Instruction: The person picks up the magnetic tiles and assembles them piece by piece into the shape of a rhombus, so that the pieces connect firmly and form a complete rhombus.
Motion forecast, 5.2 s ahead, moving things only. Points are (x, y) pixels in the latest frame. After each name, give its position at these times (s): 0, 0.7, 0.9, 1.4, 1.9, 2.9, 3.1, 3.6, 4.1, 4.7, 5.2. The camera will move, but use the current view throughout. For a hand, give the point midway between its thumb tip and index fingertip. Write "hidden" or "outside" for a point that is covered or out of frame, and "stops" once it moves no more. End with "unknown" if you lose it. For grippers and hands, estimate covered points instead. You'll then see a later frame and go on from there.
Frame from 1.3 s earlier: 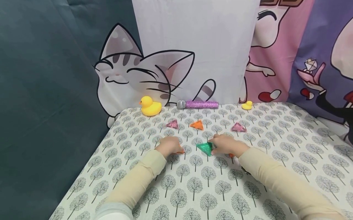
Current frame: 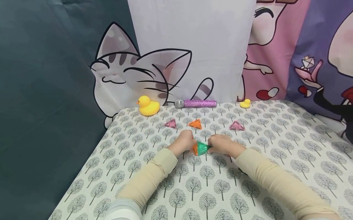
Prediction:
orange triangular magnetic tile: (232, 152) (232, 152) (232, 152) (228, 145) (217, 145) (203, 147) (203, 147) (189, 143) (164, 140) hidden hidden
left hand: (194, 142) (198, 143) (199, 144) (199, 144) (199, 143) (201, 144) (203, 144) (188, 141) (162, 137) (173, 133) (176, 139)
right hand: (209, 152) (218, 144) (223, 145) (228, 148) (221, 145) (206, 146) (208, 146) (213, 147) (217, 146) (219, 147) (221, 147)

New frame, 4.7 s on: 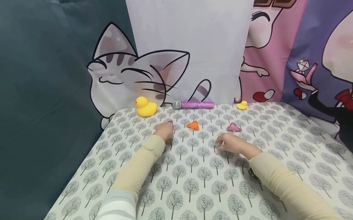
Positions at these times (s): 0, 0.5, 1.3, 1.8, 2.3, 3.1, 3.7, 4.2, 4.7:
pink triangular magnetic tile: (171, 123) (174, 125) (196, 148) (195, 149) stops
pink triangular magnetic tile: (234, 128) (234, 128) (234, 128) (229, 127) (230, 129) (218, 147) (214, 147) (205, 150) (200, 149)
left hand: (170, 134) (173, 140) (195, 160) (189, 148) stops
right hand: (217, 148) (218, 148) (216, 147) (225, 135) (230, 136) (219, 146) (216, 146) (208, 149) (202, 148)

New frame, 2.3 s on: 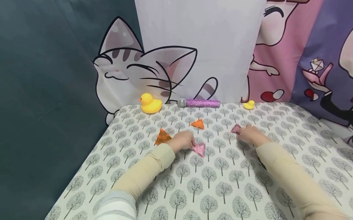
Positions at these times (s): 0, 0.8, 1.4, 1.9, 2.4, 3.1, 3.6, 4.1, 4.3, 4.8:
pink triangular magnetic tile: (236, 130) (224, 147) (220, 148) (211, 150) (205, 149) (203, 147) (196, 147) stops
orange triangular magnetic tile: (199, 124) (199, 124) (199, 124) (199, 124) (199, 124) (199, 124) (199, 124) (199, 125) (203, 129) (210, 142)
left hand: (194, 149) (195, 148) (194, 148) (194, 149) (194, 149) (201, 154) (192, 154) stops
right hand: (236, 136) (224, 146) (221, 147) (214, 149) (207, 148) (203, 149) (202, 138) (203, 131) (206, 137) (214, 151)

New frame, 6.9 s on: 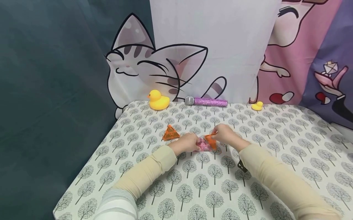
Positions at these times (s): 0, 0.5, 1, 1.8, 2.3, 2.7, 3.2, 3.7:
green triangular magnetic tile: hidden hidden hidden hidden (190, 136) (194, 140) (196, 141) hidden
orange triangular magnetic tile: (170, 134) (170, 134) (170, 134) (172, 134) (186, 139) (190, 141) (192, 142) hidden
orange triangular magnetic tile: (211, 141) (207, 141) (207, 140) (206, 137) (208, 138) (208, 138) (206, 136) hidden
left hand: (199, 151) (199, 149) (196, 142) (170, 133) (185, 136) (190, 137) (192, 140) unknown
right hand: (212, 138) (209, 142) (209, 142) (201, 141) (208, 144) stops

